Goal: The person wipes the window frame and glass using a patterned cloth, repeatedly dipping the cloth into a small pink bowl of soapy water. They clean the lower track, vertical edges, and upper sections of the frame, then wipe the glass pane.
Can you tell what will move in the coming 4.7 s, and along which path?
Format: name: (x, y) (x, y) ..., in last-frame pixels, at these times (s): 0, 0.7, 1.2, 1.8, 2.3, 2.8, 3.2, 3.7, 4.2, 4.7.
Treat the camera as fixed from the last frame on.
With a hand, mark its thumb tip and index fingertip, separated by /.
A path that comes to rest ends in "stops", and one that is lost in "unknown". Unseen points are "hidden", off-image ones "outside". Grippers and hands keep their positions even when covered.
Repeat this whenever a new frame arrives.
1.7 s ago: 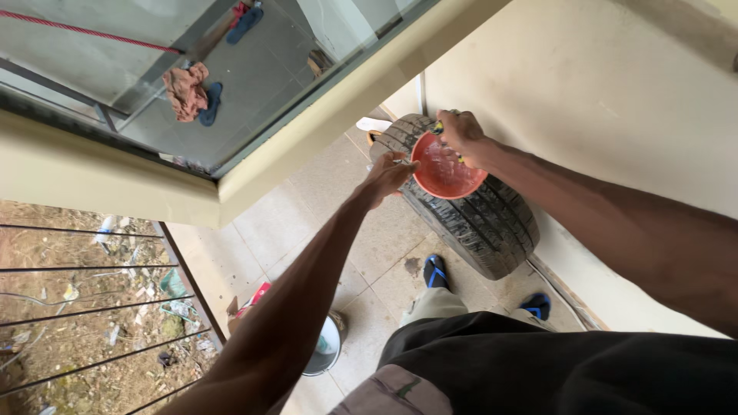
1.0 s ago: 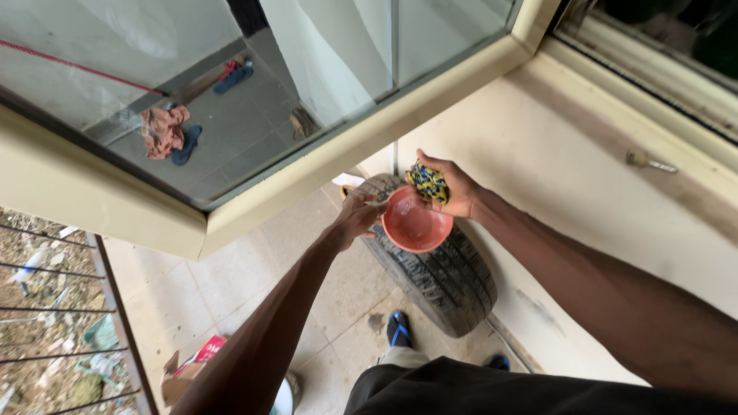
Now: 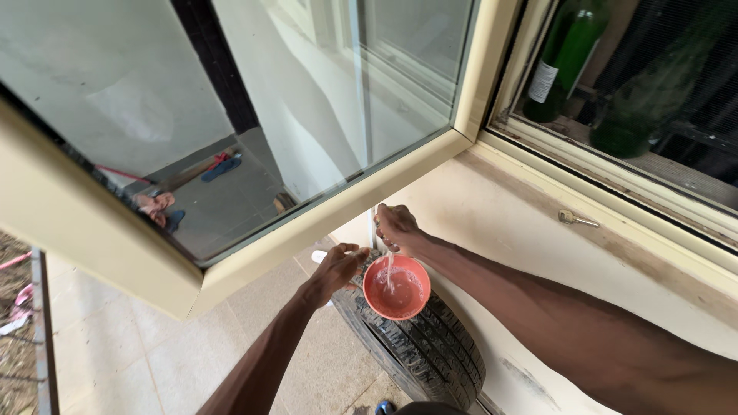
yellow and blue patterned cloth: (386, 231) (552, 258) outside (701, 257) (731, 270) outside (607, 214) (566, 194) (468, 136) (553, 182)
left hand: (366, 248)/(355, 249) (493, 249)/(485, 221) (673, 255)/(678, 235) (626, 244)/(628, 227) (570, 206)/(573, 192) (521, 177)/(524, 166) (503, 175)/(509, 165) (471, 160)/(479, 124) (458, 177)/(471, 135) (502, 191)/(511, 156)
right hand: (380, 211)/(378, 222) (534, 241)/(532, 244) outside (696, 271)/(696, 259) outside outside (619, 228)/(614, 216) (583, 199)/(576, 189) (470, 143)/(471, 127) (554, 193)/(545, 187)

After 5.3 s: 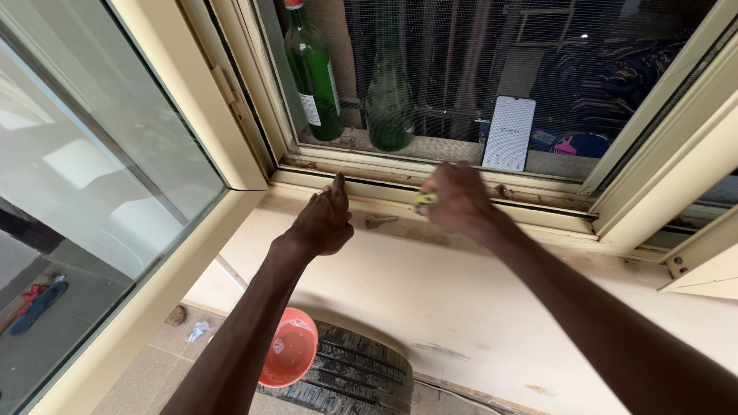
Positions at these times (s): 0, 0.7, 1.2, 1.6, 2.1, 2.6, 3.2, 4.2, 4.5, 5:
yellow and blue patterned cloth: (426, 202) (507, 215) (463, 211) (464, 213) (574, 201) (607, 185) (656, 134) (685, 137) (665, 136) (648, 143)
left hand: (345, 218)/(335, 177) (340, 211)/(336, 172) (354, 213)/(343, 173) (366, 200)/(349, 178) (515, 231)/(513, 197) (598, 206)/(605, 185) (638, 164)/(654, 132) (733, 201)/(650, 124) (728, 210)/(632, 138) (707, 211)/(622, 142)
right hand: (429, 213)/(427, 202) (507, 232)/(508, 219) (477, 228)/(479, 218) (476, 231)/(471, 204) (590, 192)/(600, 184) (626, 201)/(662, 190) (717, 137)/outside outside outside unknown

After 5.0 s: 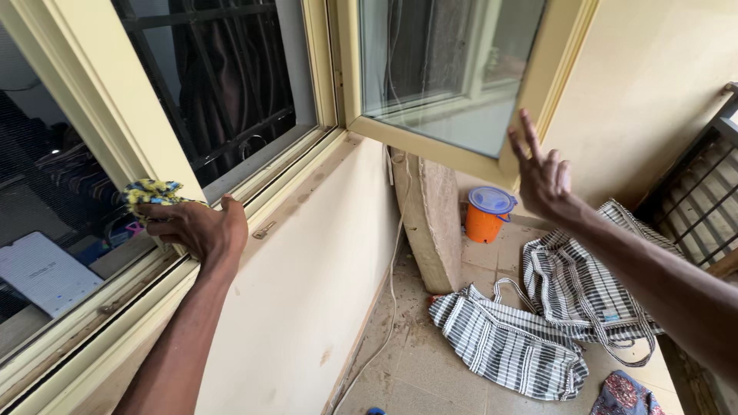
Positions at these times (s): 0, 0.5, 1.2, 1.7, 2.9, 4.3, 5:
yellow and blue patterned cloth: (153, 196) (161, 201) (233, 201) (91, 90) (62, 50) outside outside
cream-framed glass window sash: (455, 78) (326, 44) stops
left hand: (230, 203)/(138, 207) (199, 213)/(139, 209) (163, 277)/(136, 250) (157, 301)/(163, 296) (100, 188)/(98, 184) outside/(77, 79) unknown
right hand: (539, 174)/(510, 129) (469, 170)/(478, 147) (212, 216)/(230, 206) (56, 115)/(114, 55) (82, 91)/outside outside outside

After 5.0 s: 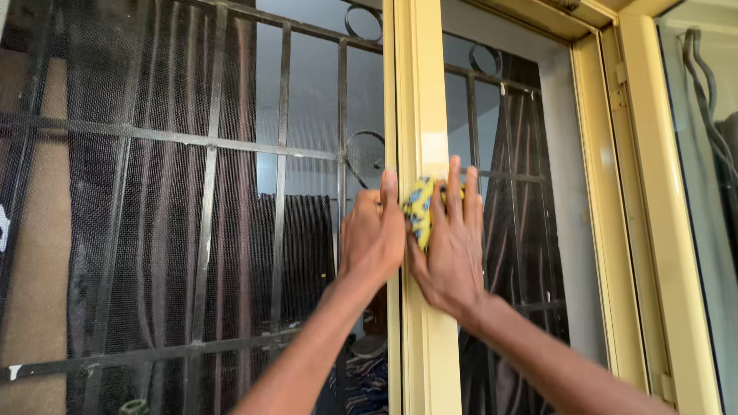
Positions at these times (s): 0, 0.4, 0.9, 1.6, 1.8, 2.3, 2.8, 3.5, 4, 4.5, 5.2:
yellow and blue patterned cloth: (424, 207) (412, 62) (417, 147) (404, 15) (410, 94) outside outside (422, 184) (451, 304) outside outside
left hand: (386, 172)/(390, 208) (384, 118)/(407, 171) (385, 146)/(417, 155) (388, 141)/(398, 192) (391, 143)/(420, 184) (389, 134)/(396, 181) (389, 137)/(399, 181) (389, 173)/(426, 190) (396, 232)/(400, 253) outside outside
right hand: (410, 225)/(442, 171) (405, 85)/(422, 30) (408, 170)/(439, 116) (391, 32)/outside (399, 121)/(428, 61) outside outside (402, 205)/(434, 147) (450, 317)/(464, 284) outside (460, 409)/outside

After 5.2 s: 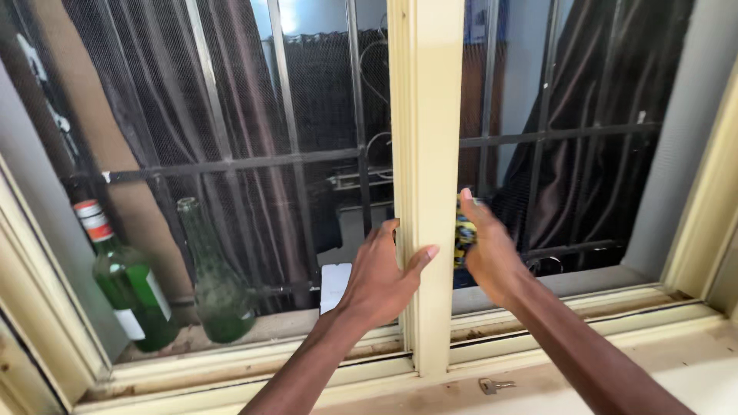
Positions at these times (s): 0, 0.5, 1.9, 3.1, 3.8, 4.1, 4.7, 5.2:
yellow and blue patterned cloth: (464, 236) (450, 301) (459, 235) outside outside outside outside outside
left hand: (435, 248)/(404, 224) (446, 238)/(408, 207) (442, 217)/(380, 195) (439, 143)/(393, 161) (444, 95)/(394, 100) outside outside outside
right hand: (467, 196)/(445, 203) (434, 275)/(408, 288) (449, 200)/(417, 207) outside outside outside unknown

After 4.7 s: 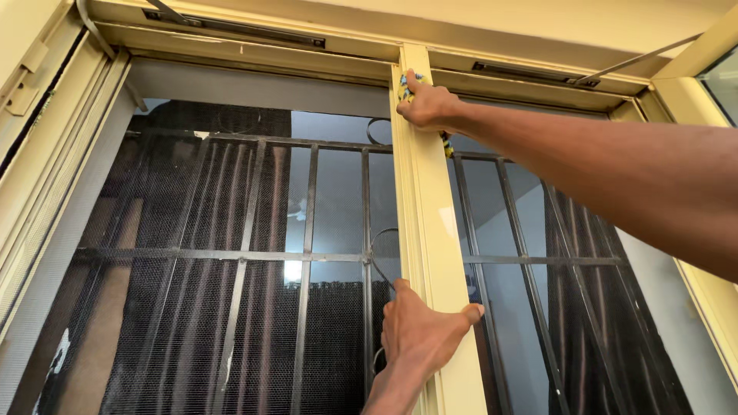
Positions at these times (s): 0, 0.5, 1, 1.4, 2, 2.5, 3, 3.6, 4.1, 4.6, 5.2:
yellow and blue patterned cloth: (415, 92) (423, 120) (431, 51) (417, 61) (430, 126) (434, 142) (435, 184) (430, 227) (409, 195) (400, 171) (470, 360)
left hand: (477, 313)/(416, 297) (485, 310)/(415, 293) (499, 309)/(429, 289) (494, 316)/(430, 299) (502, 324)/(430, 300) (500, 330)/(430, 306) (497, 325)/(426, 303) (496, 315)/(449, 319) (493, 301)/(433, 320) (484, 298)/(423, 328) (495, 292)/(427, 320)
right hand: (403, 107)/(412, 68) (410, 148)/(412, 108) (401, 75)/(403, 49) (414, 70)/(411, 50) (400, 174)/(411, 155) (416, 173)/(404, 162) (428, 198)/(441, 159) (419, 203)/(406, 203) (416, 148)/(396, 165) (399, 155)/(382, 155) (475, 317)/(446, 306)

